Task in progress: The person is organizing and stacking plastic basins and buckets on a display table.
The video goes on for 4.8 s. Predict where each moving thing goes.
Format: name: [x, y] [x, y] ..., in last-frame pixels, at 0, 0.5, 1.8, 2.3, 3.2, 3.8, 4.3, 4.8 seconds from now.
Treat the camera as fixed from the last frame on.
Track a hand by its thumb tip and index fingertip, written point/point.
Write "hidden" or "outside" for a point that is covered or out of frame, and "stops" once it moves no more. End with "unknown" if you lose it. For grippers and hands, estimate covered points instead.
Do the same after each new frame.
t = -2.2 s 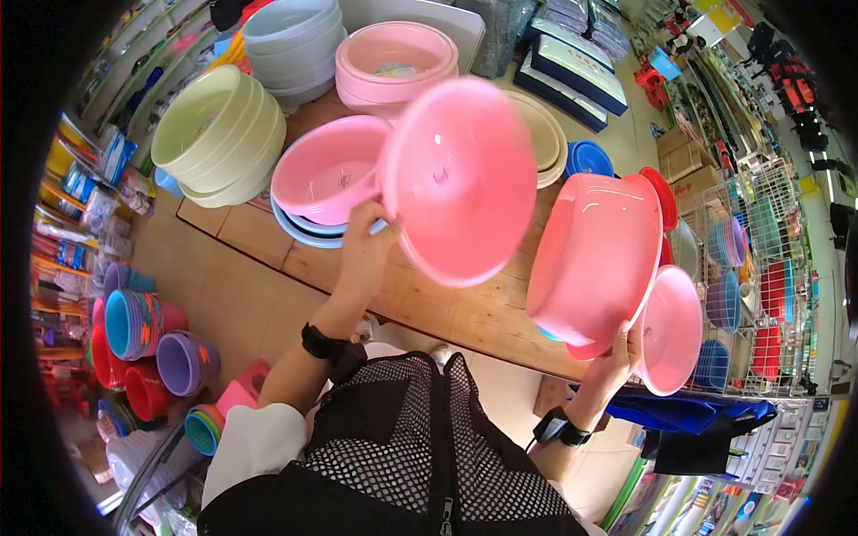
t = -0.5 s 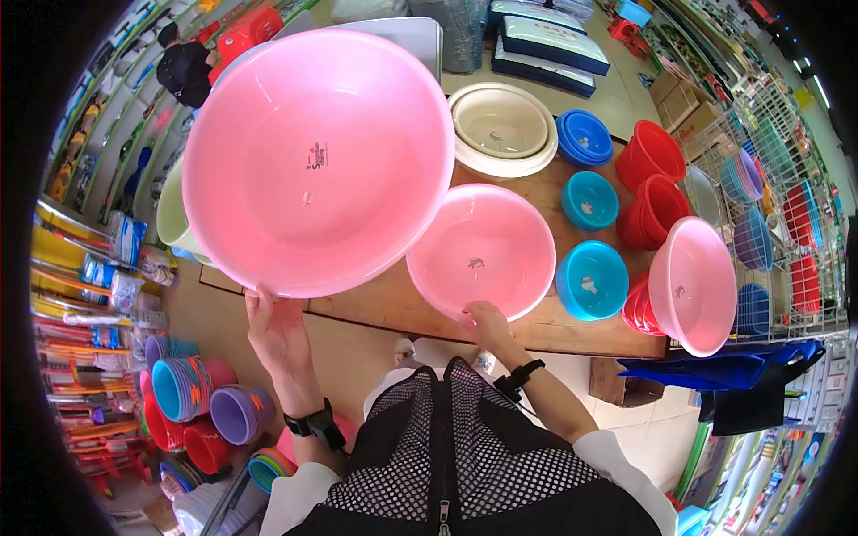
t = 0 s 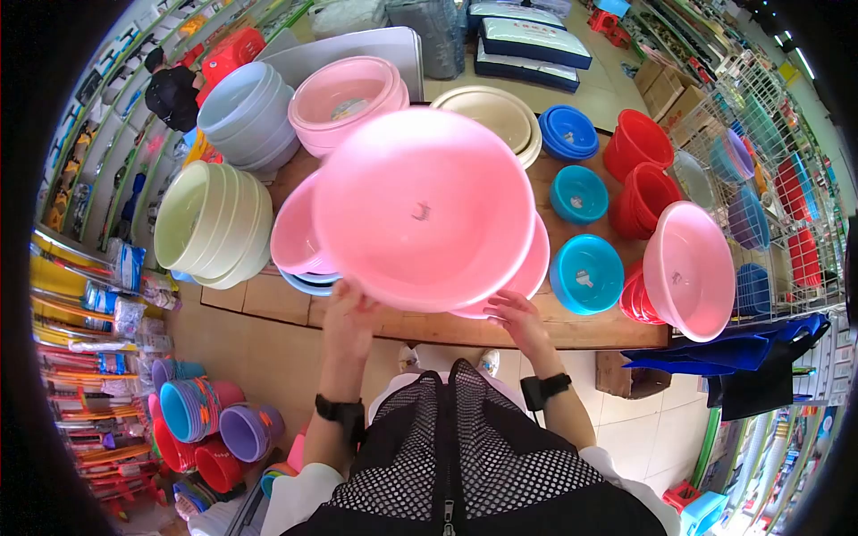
large pink basin: [424, 209] [482, 243] [412, 240] stops
medium pink basin: [690, 271] [690, 271] [692, 270] [627, 219] [483, 246] stops
medium pink basin: [295, 230] [295, 230] [295, 230] [295, 230] [295, 230] [295, 230] [295, 230] [319, 217]
left hand: [354, 287]/[355, 277] [428, 280]/[430, 276] [389, 317]/[391, 313] [382, 318]/[387, 315] [368, 331]/[374, 329] [372, 328]/[377, 328] [372, 323]/[377, 324] [294, 256]/[307, 262]
right hand: [502, 308]/[498, 293] [530, 330]/[528, 312] [692, 320]/[679, 316] [647, 300]/[643, 291] [516, 292]/[513, 303] [504, 307]/[499, 324] [498, 310]/[494, 317] [513, 336]/[510, 342]

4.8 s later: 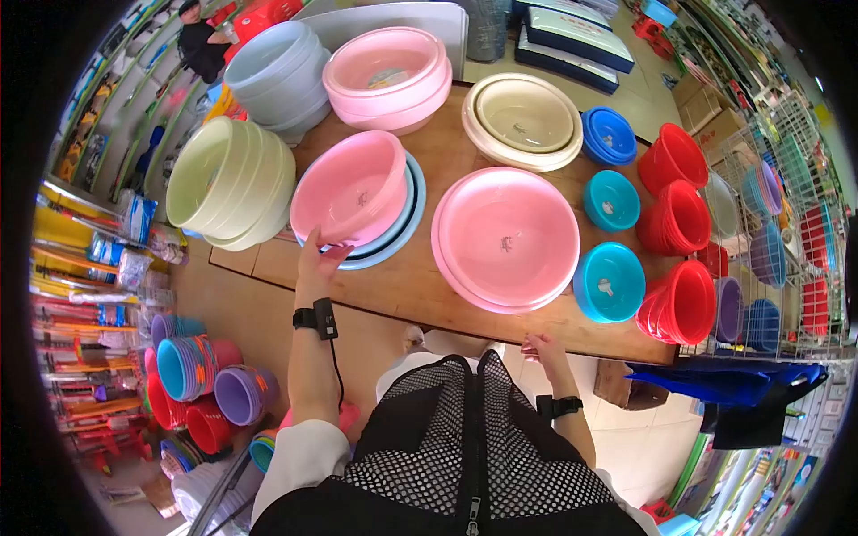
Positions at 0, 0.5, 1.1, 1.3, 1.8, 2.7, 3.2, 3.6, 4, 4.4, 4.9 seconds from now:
medium pink basin: [349, 189] [381, 164] [515, 235] stops
left hand: [316, 227]/[328, 234] [344, 225]/[345, 215] [472, 268]/[467, 260] [451, 261]/[434, 247] [452, 280]/[443, 275] [407, 432]/[405, 423] [390, 399]/[388, 395] [372, 398]/[369, 393] [350, 438]/[351, 436] [329, 448]/[330, 447] [329, 445]/[328, 441]
right hand: [531, 335]/[527, 340] [535, 348]/[531, 353] [549, 364]/[544, 366] [546, 364]/[541, 367] [548, 354]/[543, 357] [568, 259]/[583, 247] [544, 296]/[554, 294] [533, 291]/[548, 291] [516, 367]/[512, 371] [469, 421]/[477, 418] [354, 260]/[356, 268]

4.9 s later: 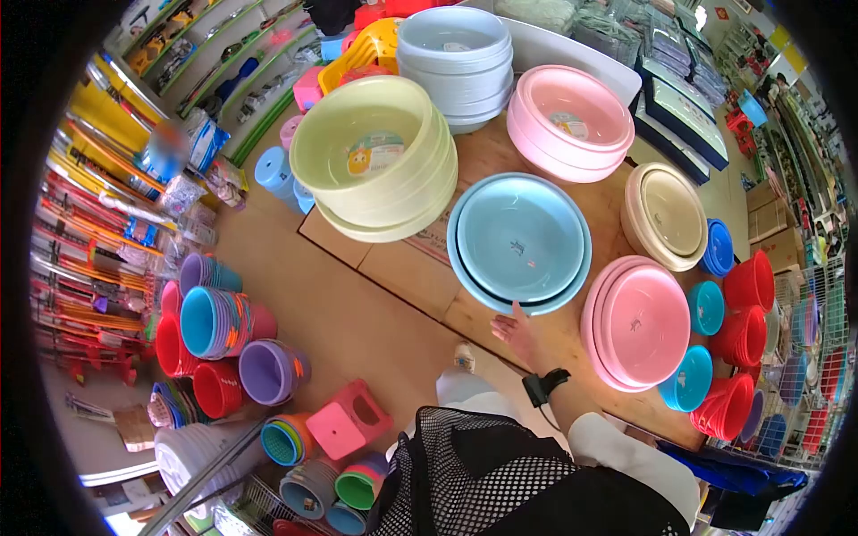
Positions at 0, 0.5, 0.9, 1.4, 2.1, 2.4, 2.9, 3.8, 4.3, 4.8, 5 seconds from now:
stack of blue basins: [519, 243] [520, 243] [518, 258] [508, 310] [513, 303] [518, 277] [629, 335] [642, 408] [682, 330] [637, 150] [587, 122]
stack of pink basins with stickers: [563, 150] [563, 150] [563, 150] [563, 150] [563, 150] [563, 150] [563, 150] [547, 200] [513, 258] [509, 265] [510, 264]
pink basin with cartoon sticker: [574, 113] [574, 113] [574, 113] [574, 113] [574, 113] [574, 113] [574, 113] [563, 156] [523, 242] [512, 259] [511, 260]
left hand: [388, 466]/[388, 461] [345, 386]/[346, 383] [350, 308]/[351, 312] [388, 284]/[390, 285] [412, 296]/[413, 295] [418, 292]/[420, 292] [529, 186]/[532, 185] [531, 232]/[531, 223] [465, 321]/[472, 313] [431, 318]/[437, 315] [374, 337]/[374, 333]
right hand: [517, 306]/[505, 310] [531, 289]/[524, 294] [527, 308]/[525, 312] [514, 370]/[511, 375] [515, 365]/[516, 364] [526, 347]/[526, 344] [587, 429]/[595, 420] [579, 483]/[590, 476] [659, 425]/[664, 409] [664, 224]/[662, 215] [620, 168]/[617, 168]

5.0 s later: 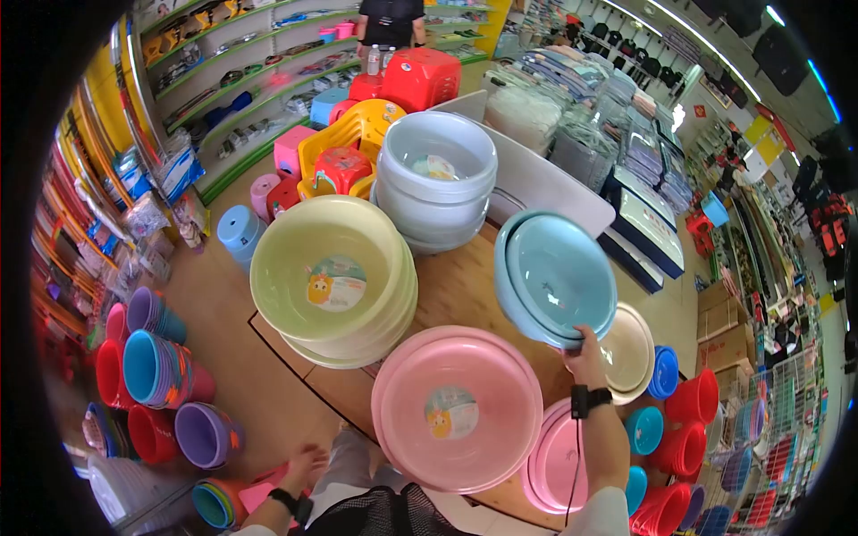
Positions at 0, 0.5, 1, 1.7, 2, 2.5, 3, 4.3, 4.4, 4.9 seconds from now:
stack of blue basins: [555, 279] [526, 274] [524, 269] [528, 272] [537, 282] stops
stack of pink basins with stickers: [456, 409] [456, 409] [456, 409] [461, 409] [463, 409] [464, 412] [452, 411] [501, 431] [488, 425] [488, 425]
pink basin with cartoon sticker: [457, 410] [457, 410] [457, 410] [462, 412] [462, 412] [458, 411] [462, 410] [486, 386] [490, 391] [500, 403]
left hand: [318, 452]/[318, 446] [293, 515]/[294, 514] [285, 492]/[288, 492] [398, 410]/[381, 378] [397, 410]/[379, 378] [375, 391]/[371, 378] [376, 387]/[389, 399] [459, 465]/[459, 450] [460, 467]/[460, 450] [478, 450]/[467, 440]
right hand: [577, 328]/[575, 324] [546, 306]/[542, 310] [547, 322]/[545, 326] [541, 316]/[531, 316] [552, 323]/[543, 328] [553, 431]/[555, 419] [481, 479]/[491, 471] [515, 453]/[518, 449] [519, 467]/[513, 459] [503, 511]/[498, 503]

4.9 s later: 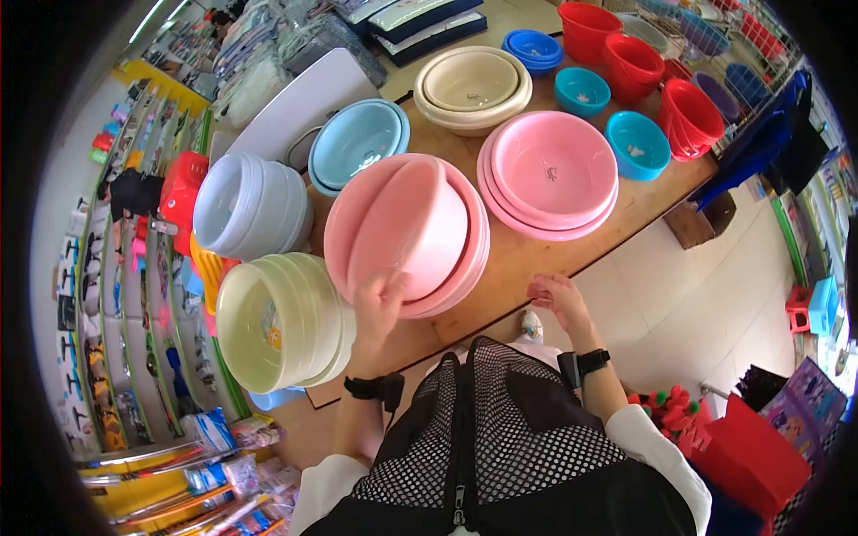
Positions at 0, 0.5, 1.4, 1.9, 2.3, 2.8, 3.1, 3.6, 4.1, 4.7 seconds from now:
pink basin with cartoon sticker: [408, 230] [451, 212] [261, 268] [234, 328] stops
pink basin with cartoon sticker: [468, 241] [468, 241] [468, 241] [468, 241] [468, 241] [370, 240] [349, 238] [382, 251] [577, 147] [491, 108]
left hand: [406, 279]/[400, 283] [463, 306]/[440, 292] [253, 373]/[244, 363] [242, 375]/[225, 371] [405, 325]/[400, 309] [378, 308]/[373, 294] [353, 296]/[341, 280] [365, 299]/[361, 288] [538, 200]/[541, 189] [506, 259]/[514, 229]
right hand: [541, 279]/[535, 278] [547, 269]/[521, 261] [486, 291]/[471, 277] [472, 294]/[459, 283] [481, 299]/[474, 288] [500, 303]/[493, 292] [491, 304]/[483, 293] [495, 305]/[488, 293] [563, 317]/[554, 304] [563, 313]/[554, 302]

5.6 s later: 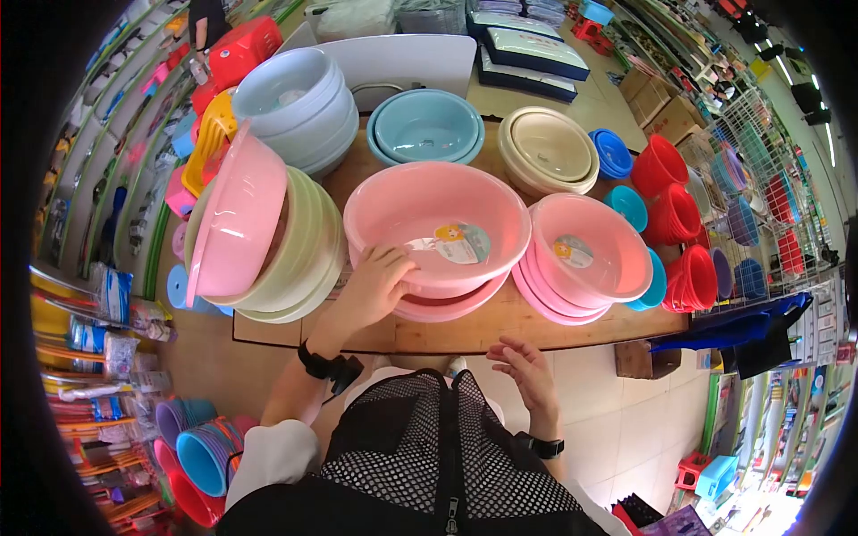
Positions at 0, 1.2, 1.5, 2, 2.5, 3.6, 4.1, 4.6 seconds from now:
pink basin with cartoon sticker: [437, 228] [611, 263] [612, 262] [607, 256] [598, 246] [596, 249] [596, 251] [606, 249]
left hand: [408, 285]/[413, 269] [597, 266]/[607, 250] [546, 288]/[567, 261] [570, 286]/[586, 277] [562, 291]/[584, 284] [568, 284]/[576, 277] [565, 292]/[573, 285] [599, 262]/[609, 249]
right hand: [509, 351]/[502, 339] [545, 383]/[540, 371] [538, 377]/[533, 366] [531, 372]/[525, 361] [538, 383]/[533, 373] [541, 388]/[536, 378] [582, 311]/[566, 310] [578, 312]/[562, 314]

